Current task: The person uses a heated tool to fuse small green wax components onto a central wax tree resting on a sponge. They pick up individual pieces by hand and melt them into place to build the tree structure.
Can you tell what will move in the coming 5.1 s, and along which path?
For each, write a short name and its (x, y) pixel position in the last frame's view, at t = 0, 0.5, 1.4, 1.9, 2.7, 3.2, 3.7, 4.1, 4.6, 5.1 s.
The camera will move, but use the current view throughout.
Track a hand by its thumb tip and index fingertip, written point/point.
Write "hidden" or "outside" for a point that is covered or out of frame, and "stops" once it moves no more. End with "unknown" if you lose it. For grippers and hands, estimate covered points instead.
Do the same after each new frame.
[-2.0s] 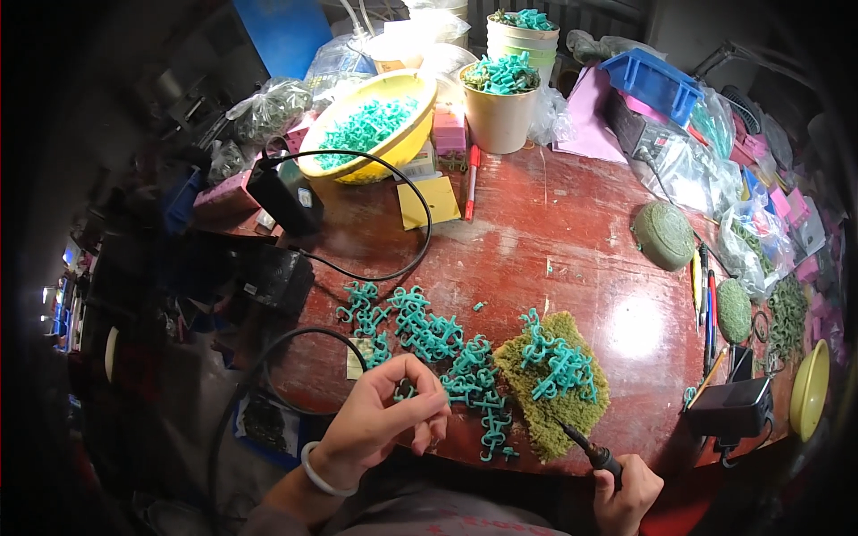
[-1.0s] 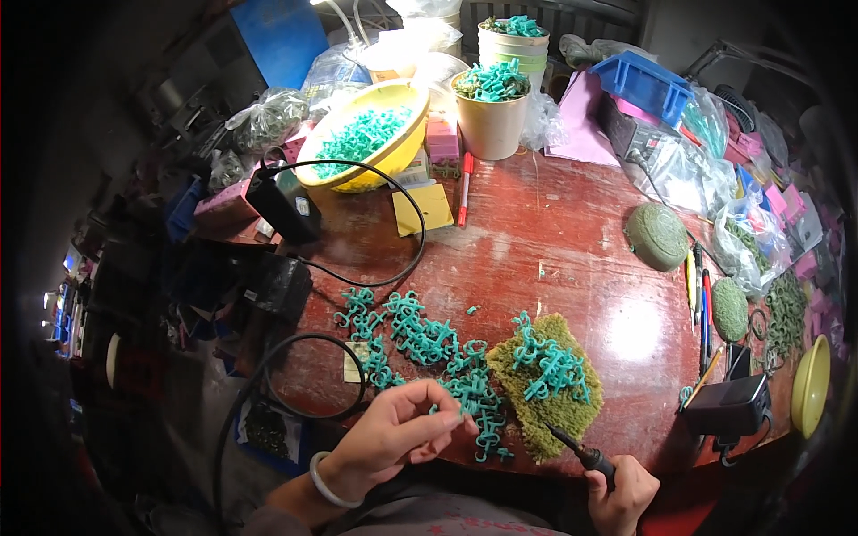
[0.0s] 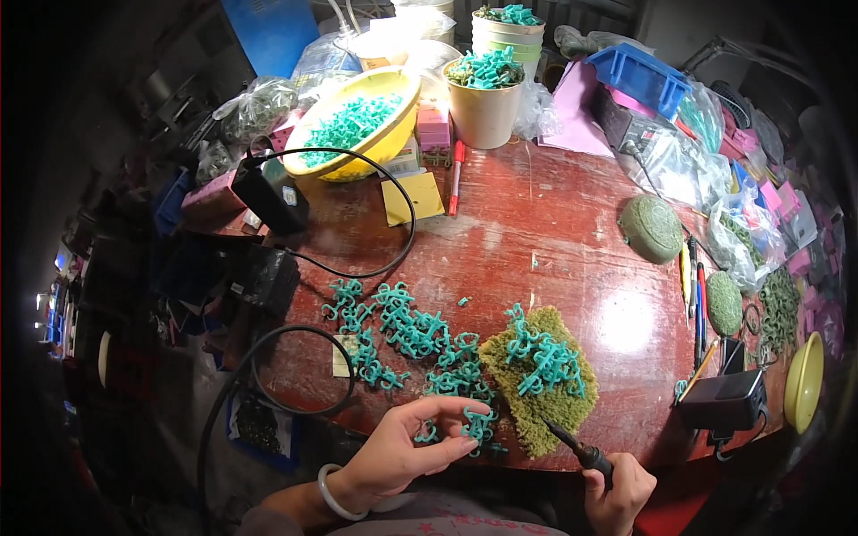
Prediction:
black soldering iron: (590, 457) (550, 458) (588, 453) (556, 466) (566, 466) (549, 464) (550, 464) (553, 463) (595, 458) (559, 467)
right hand: (587, 467)/(607, 461) (547, 471)/(572, 462) (587, 466)/(606, 462) (554, 477)/(576, 471) (562, 476)/(585, 468) (547, 473)/(570, 467) (548, 473)/(570, 466) (548, 475)/(572, 467) (590, 468)/(611, 463) (552, 481)/(576, 472)

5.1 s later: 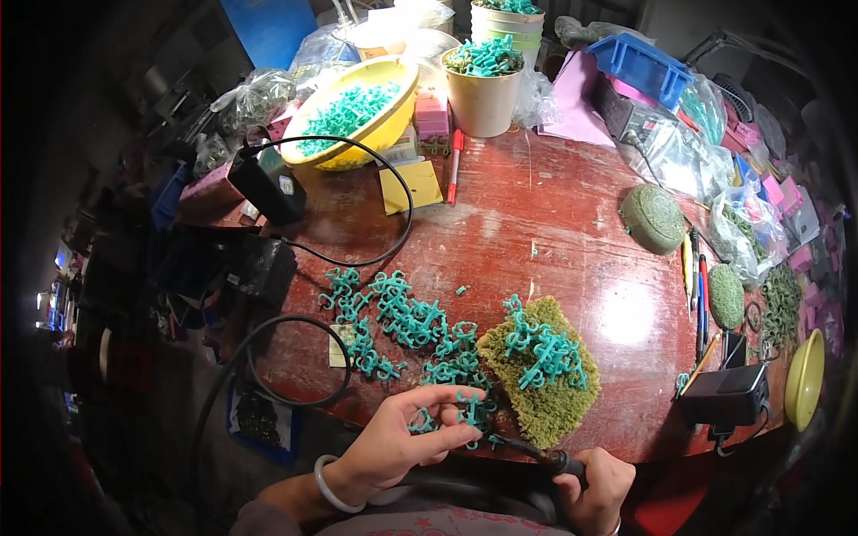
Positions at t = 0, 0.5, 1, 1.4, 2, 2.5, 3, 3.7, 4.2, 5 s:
black soldering iron: (558, 461) (544, 455) (584, 449) (585, 456) (578, 454) (579, 424) (592, 412) (592, 452) (565, 457) (590, 451)
small green wax piece: (472, 411) (465, 409) (474, 414) (480, 422) (464, 404) (521, 404) (520, 438) (471, 414) stops
curly green wax piece: (422, 422) (419, 419) (424, 424) (429, 430) hidden hidden (467, 435) (425, 424) stops
left hand: (471, 435)/(478, 394) (468, 432)/(477, 394) (473, 439)/(482, 397) (481, 447)/(492, 408) (471, 438)/(481, 420) (532, 428)/(556, 411) (521, 470)/(531, 434) (479, 435)/(482, 408) (481, 436)/(486, 408) (477, 437)/(480, 399)
right hand: (551, 475)/(575, 466) (542, 466)/(564, 459) (583, 461)/(603, 456) (582, 466)/(602, 460) (570, 464)/(586, 456) (530, 444)/(565, 427) (538, 449)/(563, 437) (590, 461)/(610, 457) (562, 468)/(582, 462) (588, 461)/(609, 457)

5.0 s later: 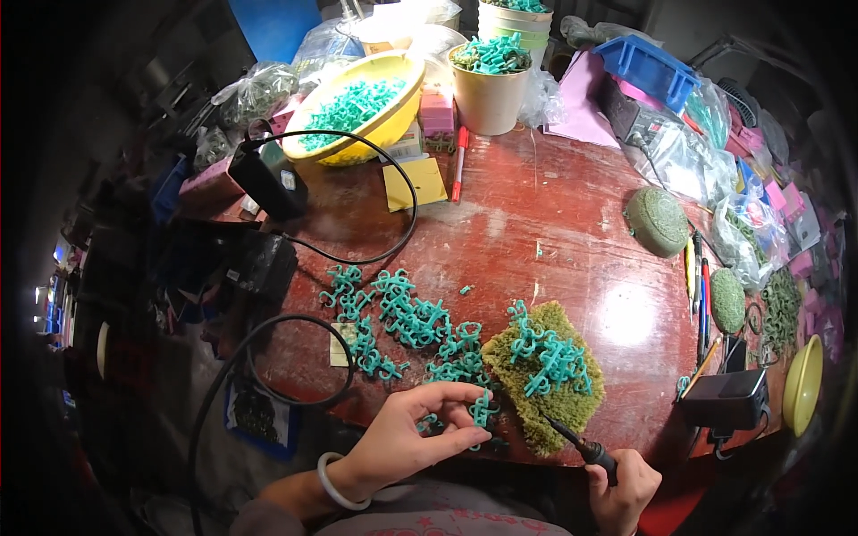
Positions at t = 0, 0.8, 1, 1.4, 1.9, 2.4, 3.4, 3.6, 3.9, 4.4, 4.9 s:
black soldering iron: (593, 453) (581, 450) (579, 452) (554, 454) (552, 452) (552, 452) (591, 450) stops
left hand: (482, 438)/(485, 400) (473, 428)/(477, 384) stops
right hand: (591, 463)/(611, 459) (580, 461)/(600, 454) (576, 464)/(596, 456) (550, 466)/(574, 458) (548, 463)/(573, 457) (548, 463)/(573, 458) (589, 460)/(609, 454) stops

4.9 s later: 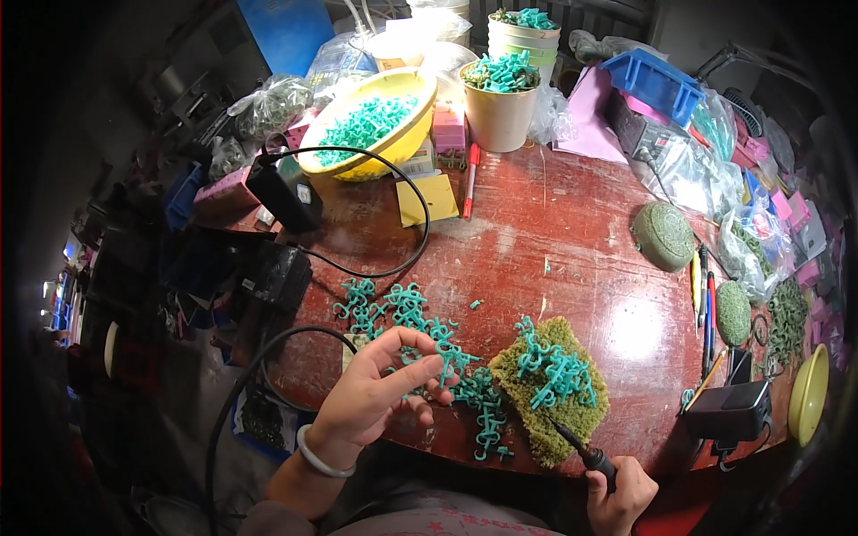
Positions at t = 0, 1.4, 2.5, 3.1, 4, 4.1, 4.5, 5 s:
black soldering iron: (593, 458) (552, 391) (567, 392) (575, 374) (558, 463) stops
small green wax piece: (444, 368) (502, 407) (508, 413) (491, 414) (488, 424) stops
curly green wax piece: hidden (454, 412) (459, 414) (437, 416) (443, 429) stops
left hand: (433, 361)/(432, 353) (492, 429)/(492, 387) (495, 435)/(499, 393) (476, 435)/(477, 390) (486, 446)/(499, 413) stops
right hand: (589, 467)/(609, 466) (534, 420)/(562, 405) (532, 422)/(552, 411) (534, 412)/(563, 402) (558, 475)/(578, 470) stops

